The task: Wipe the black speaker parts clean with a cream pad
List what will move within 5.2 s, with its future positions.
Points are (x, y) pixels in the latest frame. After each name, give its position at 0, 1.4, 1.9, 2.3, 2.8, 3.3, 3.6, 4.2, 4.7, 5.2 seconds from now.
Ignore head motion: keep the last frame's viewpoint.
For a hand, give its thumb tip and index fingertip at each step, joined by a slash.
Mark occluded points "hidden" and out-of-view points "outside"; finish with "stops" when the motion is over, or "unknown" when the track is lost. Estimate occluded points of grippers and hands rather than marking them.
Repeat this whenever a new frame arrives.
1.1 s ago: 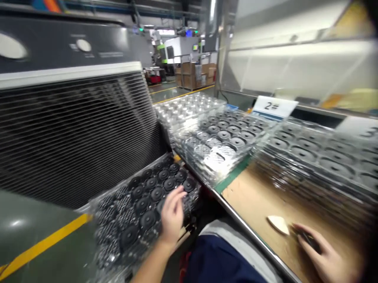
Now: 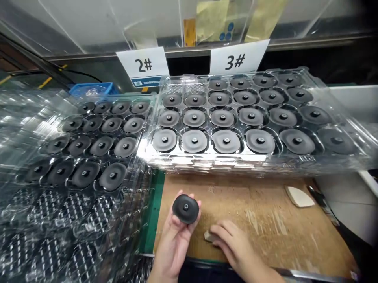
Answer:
black oval speaker part: (185, 208) (210, 222) (205, 216) (200, 212) (196, 207) (196, 209) (208, 212) (229, 231) (254, 254) (257, 281)
cream wedge-shaped pad: (210, 236) (215, 237) (215, 217) (200, 249) (211, 202) (209, 218) (217, 225) (240, 247) (276, 282) outside
left hand: (176, 214)/(182, 196) (208, 224)/(205, 201) unknown
right hand: (218, 236)/(209, 230) (229, 239)/(212, 234) (229, 234)/(213, 234) (223, 234)/(205, 240) (213, 214)/(208, 199) (214, 212)/(207, 209) (224, 217)/(210, 206) (247, 235)/(229, 219) outside/(273, 272) outside

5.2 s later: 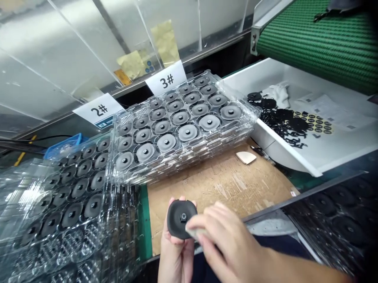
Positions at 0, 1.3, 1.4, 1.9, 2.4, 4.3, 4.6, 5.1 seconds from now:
black oval speaker part: (182, 219) (161, 240) (154, 232) (149, 229) (157, 224) (185, 234) (167, 238) (169, 249)
cream wedge-shaped pad: (198, 233) (152, 227) (177, 217) (157, 233) (186, 205) hidden hidden hidden
left hand: (177, 234)/(174, 203) (154, 243)/(156, 217) (144, 253)/(150, 217) (148, 241)/(144, 217) (152, 230)/(147, 210) (179, 234)/(181, 212) (146, 257)/(168, 217) unknown
right hand: (204, 225)/(191, 222) (165, 228)/(152, 229) (181, 214)/(173, 214) (167, 232)/(157, 227) (188, 207)/(183, 205) (181, 216)/(170, 219) (202, 211)/(197, 211) (156, 253)/(149, 256)

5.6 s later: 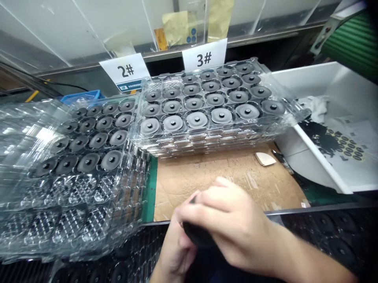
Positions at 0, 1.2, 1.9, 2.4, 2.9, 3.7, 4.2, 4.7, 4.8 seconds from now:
black oval speaker part: (198, 226) (205, 209) (190, 215) hidden hidden (197, 203) (204, 207) (193, 215) (191, 217)
cream wedge-shaped pad: hidden (215, 227) (217, 200) hidden hidden (210, 217) (211, 191) (189, 190) (200, 179)
left hand: (187, 237)/(195, 198) (204, 215)/(201, 187) (169, 227)/(186, 194) unknown
right hand: (204, 229)/(182, 225) (227, 224)/(209, 219) (221, 197)/(213, 192) (204, 214)/(188, 215) (206, 211)/(192, 209) (205, 211)/(192, 214) (222, 202)/(207, 196) (201, 196)/(186, 196) (205, 183)/(193, 179)

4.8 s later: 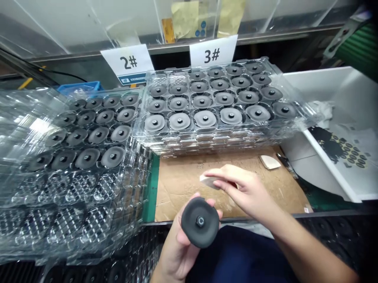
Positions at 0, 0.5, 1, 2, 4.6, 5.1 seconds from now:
black oval speaker part: (200, 222) (196, 222) (191, 203) (233, 213) hidden hidden
cream wedge-shaped pad: (209, 181) (207, 197) (213, 210) (213, 189) stops
left hand: (189, 232)/(198, 195) (180, 231)/(191, 197) (179, 207)/(180, 186) (232, 237)/(204, 188) unknown
right hand: (214, 186)/(202, 181) (217, 206)/(201, 194) (215, 202)/(209, 201) (234, 188)/(226, 179) (269, 186)/(262, 184) outside/(356, 85)

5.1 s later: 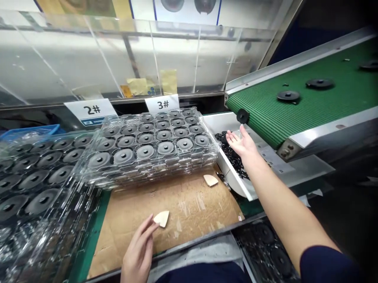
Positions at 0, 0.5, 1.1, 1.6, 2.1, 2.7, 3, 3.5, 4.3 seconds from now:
cream wedge-shaped pad: (162, 219) (162, 219) (162, 219) (157, 225) (106, 262) (96, 253) (109, 235) (124, 212) (162, 222)
black oval speaker part: (243, 116) (235, 133) (158, 251) (114, 238) (109, 240) (109, 239) (108, 250) (119, 238) (116, 238)
left hand: (151, 238)/(158, 224) (164, 226)/(173, 221) (149, 258)/(165, 231) (98, 247)/(112, 228) (109, 244)/(119, 222) (105, 249)/(126, 220) (98, 253)/(121, 228) (101, 252)/(127, 218) (91, 252)/(118, 219)
right hand: (240, 124)/(233, 125) (240, 126)/(233, 140) (161, 236)/(160, 250) (153, 227)/(151, 225) (100, 252)/(86, 258) (105, 249)/(90, 251) (111, 233)/(104, 230) (126, 212)/(119, 210) (160, 222)/(157, 219)

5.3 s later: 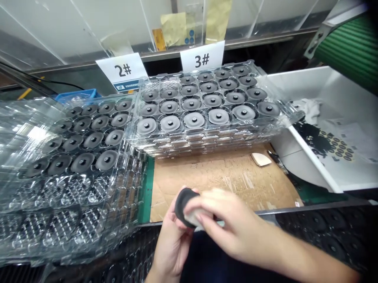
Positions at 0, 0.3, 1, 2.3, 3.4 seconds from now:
cream wedge-shaped pad: (196, 218) (195, 221) (213, 194) (191, 181) (193, 192)
black oval speaker part: (188, 208) (192, 208) (193, 199) (175, 189) (175, 195)
left hand: (190, 209)/(187, 188) (193, 213)/(190, 190) (185, 208)/(180, 183) (167, 198)/(164, 180) (167, 204)/(163, 182)
right hand: (194, 216)/(180, 215) (196, 219)/(181, 215) (216, 209)/(204, 205) (191, 202)/(180, 193) (196, 203)/(185, 196)

